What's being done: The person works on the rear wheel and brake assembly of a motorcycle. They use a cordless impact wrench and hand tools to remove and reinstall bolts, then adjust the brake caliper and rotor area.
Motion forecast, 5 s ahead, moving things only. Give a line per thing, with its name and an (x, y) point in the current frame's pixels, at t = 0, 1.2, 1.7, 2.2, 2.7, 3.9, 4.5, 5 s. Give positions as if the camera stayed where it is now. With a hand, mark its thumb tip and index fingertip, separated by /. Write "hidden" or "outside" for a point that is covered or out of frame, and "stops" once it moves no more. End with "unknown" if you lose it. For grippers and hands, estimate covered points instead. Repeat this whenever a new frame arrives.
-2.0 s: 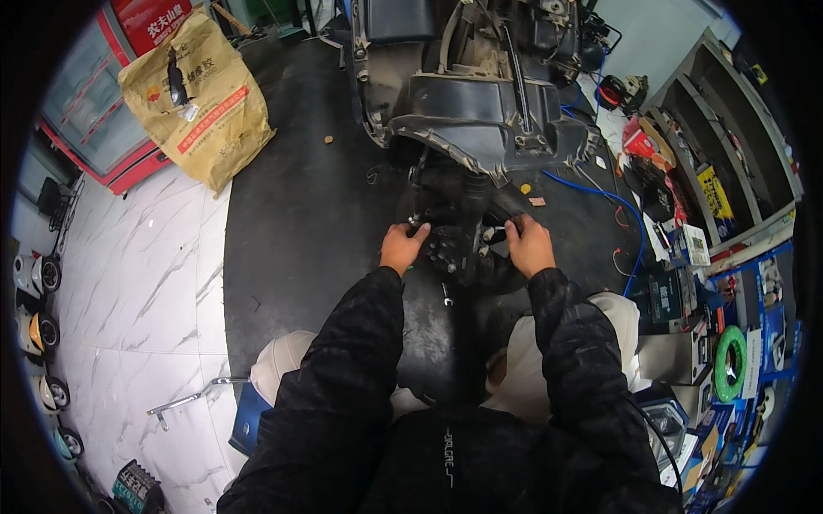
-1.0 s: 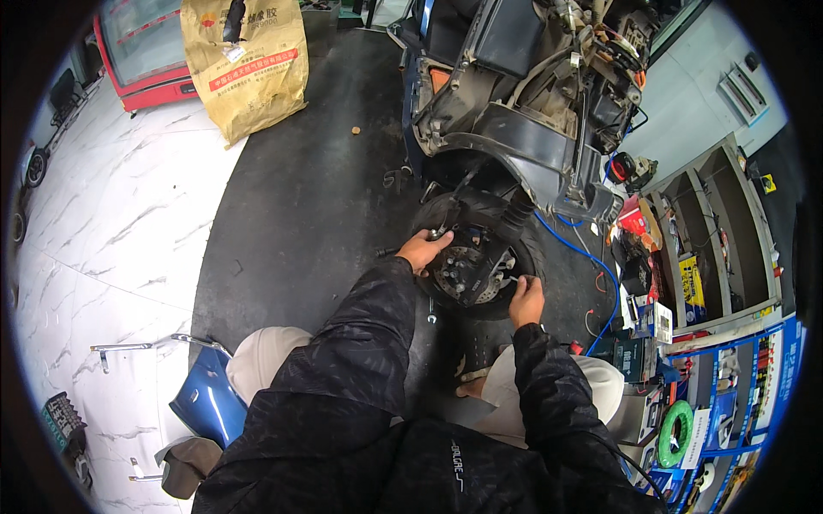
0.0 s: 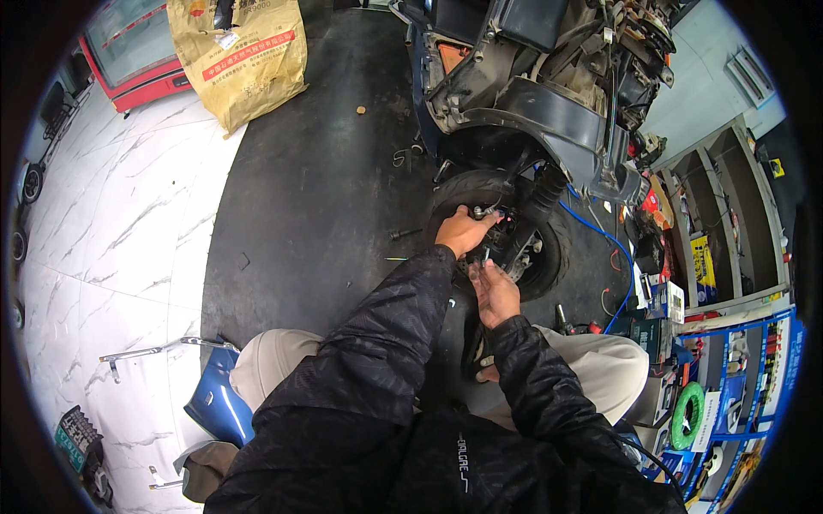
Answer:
silver bolt: (486, 256) hidden hidden (483, 238) (485, 240) hidden hidden hidden
right hand: (490, 261)/(482, 262) (486, 249)/(474, 258) (485, 246)/(471, 255) (486, 245)/(470, 251) (486, 246)/(471, 253) stops

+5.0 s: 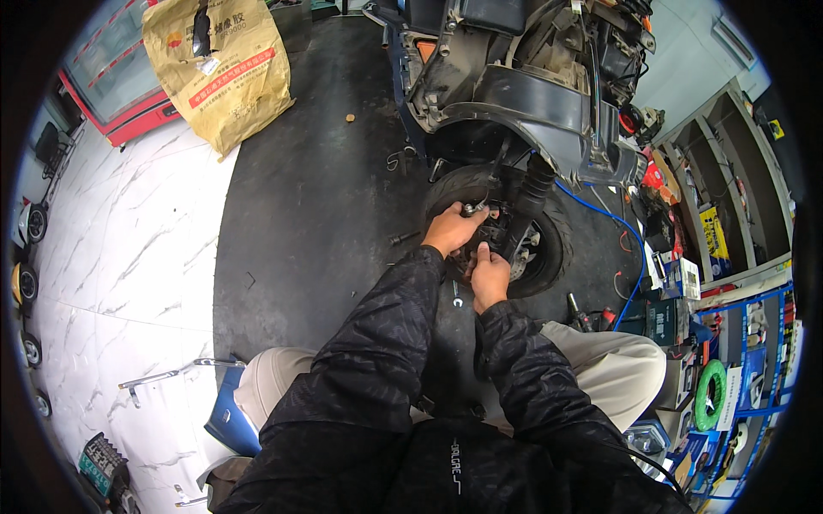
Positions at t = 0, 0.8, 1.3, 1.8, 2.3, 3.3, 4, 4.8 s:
left hand: (485, 209)/(464, 217) (486, 210)/(464, 217) (487, 209)/(461, 213) (487, 210)/(461, 213) (489, 209)/(464, 219) (489, 210)/(463, 217) (488, 210)/(462, 217) (443, 254)/(440, 254)
right hand: (483, 242)/(470, 257) (485, 241)/(472, 252) (489, 241)/(469, 250) (489, 243)/(469, 248) (490, 244)/(468, 248) (490, 242)/(470, 245) (491, 243)/(471, 244) (463, 280)/(454, 288)

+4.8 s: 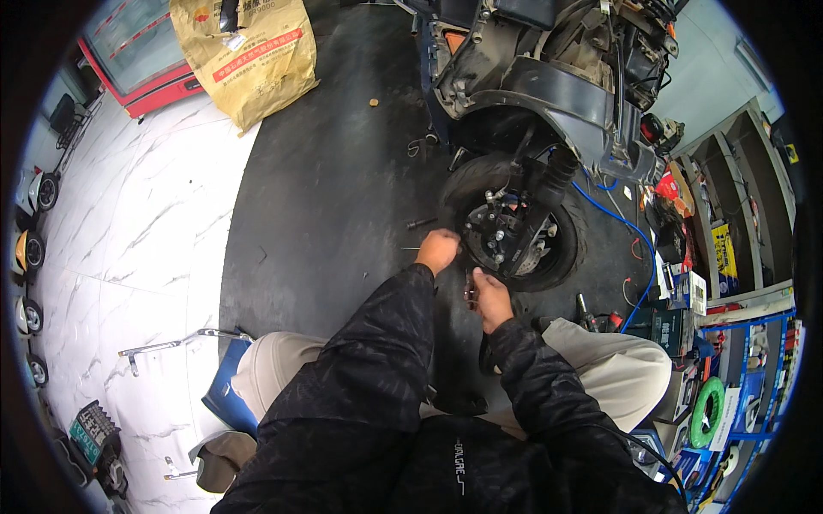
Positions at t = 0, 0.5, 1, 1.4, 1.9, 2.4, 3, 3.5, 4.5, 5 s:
silver bolt: hidden (470, 268) (494, 257) (496, 254) (495, 247) hidden hidden hidden (477, 249) (470, 244)
left hand: (458, 241)/(455, 242) (469, 250)/(477, 265) (490, 207)/(481, 235) (487, 209)/(483, 236) (488, 209)/(480, 235) (488, 210)/(479, 236) (478, 208)/(477, 237) (477, 209)/(478, 237) (480, 254)/(468, 250) (479, 248)/(461, 255)
right hand: (476, 268)/(467, 276) (467, 271)/(477, 268) (492, 262)/(488, 265) (494, 256)/(490, 263) (497, 247)/(490, 253) (500, 247)/(483, 248) (497, 248)/(477, 252) (500, 249)/(476, 248) (525, 284)/(534, 286) (592, 276)/(590, 273)

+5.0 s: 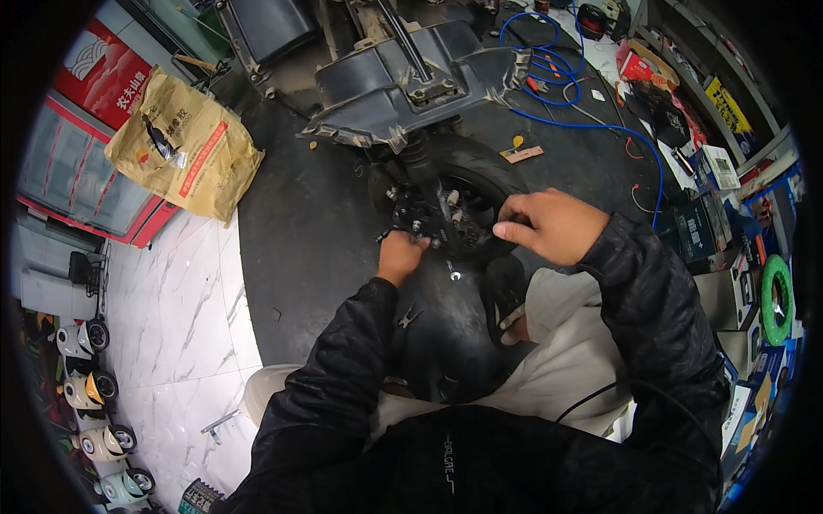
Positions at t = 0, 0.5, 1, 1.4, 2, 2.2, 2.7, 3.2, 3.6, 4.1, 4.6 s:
left hand: (428, 238)/(417, 250) (419, 237)/(412, 249) (418, 235)/(406, 237) (420, 235)/(406, 242) (425, 237)/(419, 247) (423, 238)/(413, 243) (423, 237)/(418, 249) (432, 234)/(424, 245) (431, 231)/(427, 254) (435, 236)/(429, 251) (443, 237)/(440, 246)
right hand: (499, 232)/(511, 224) (513, 231)/(517, 227) (511, 235)/(513, 227) (510, 237)/(513, 230) (510, 244)/(514, 231) (510, 243)/(515, 229) (500, 245)/(507, 231) (490, 252)/(498, 236) (484, 257)/(494, 238) (482, 254)/(488, 237) (502, 240)/(508, 223)

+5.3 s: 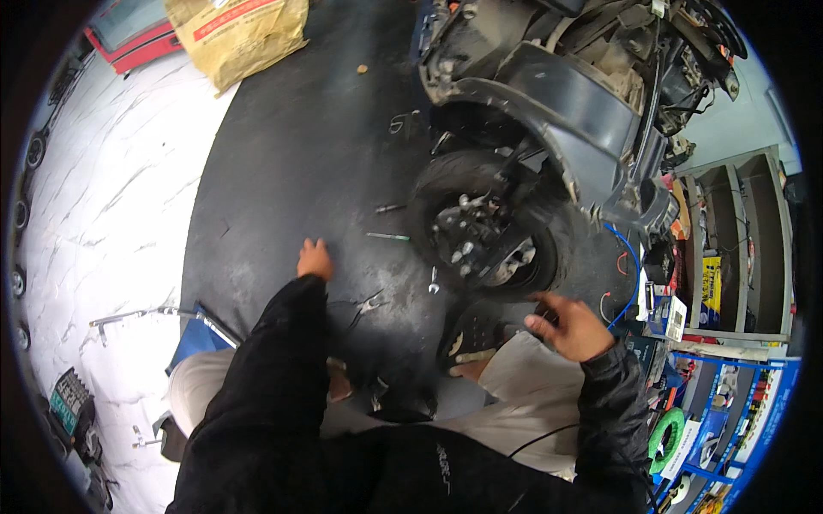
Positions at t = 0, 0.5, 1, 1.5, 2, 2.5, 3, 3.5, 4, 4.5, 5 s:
silver bolt: hidden hidden (529, 280) (504, 300) (497, 299) (501, 277) (502, 224) (502, 212) (499, 209) hidden hidden
left hand: (325, 254)/(322, 242) (384, 288)/(378, 280) (493, 225)/(475, 204) (504, 187)/(505, 179) (496, 182)/(500, 179) (504, 196)/(508, 193) (512, 197)/(517, 190) (512, 199)/(519, 193) (486, 207)/(455, 213) (490, 210)/(476, 217) (490, 209)/(461, 212)
right hand: (529, 322)/(536, 300) (499, 320)/(500, 292) (520, 292)/(526, 273) (496, 313)/(504, 295) (492, 310)/(497, 294) (495, 287)/(495, 273) (500, 229)/(505, 221) (501, 218)/(505, 213) (496, 216)/(487, 222) (487, 243)/(494, 247) (570, 316)/(572, 291)

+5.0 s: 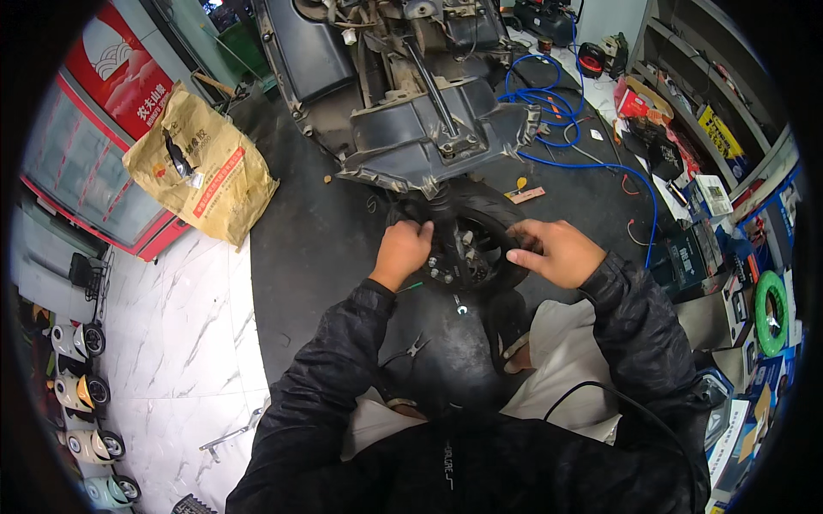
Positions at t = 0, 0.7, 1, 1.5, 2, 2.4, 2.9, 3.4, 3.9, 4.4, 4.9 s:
right hand: (513, 260)/(516, 241) (527, 289)/(532, 269) stops

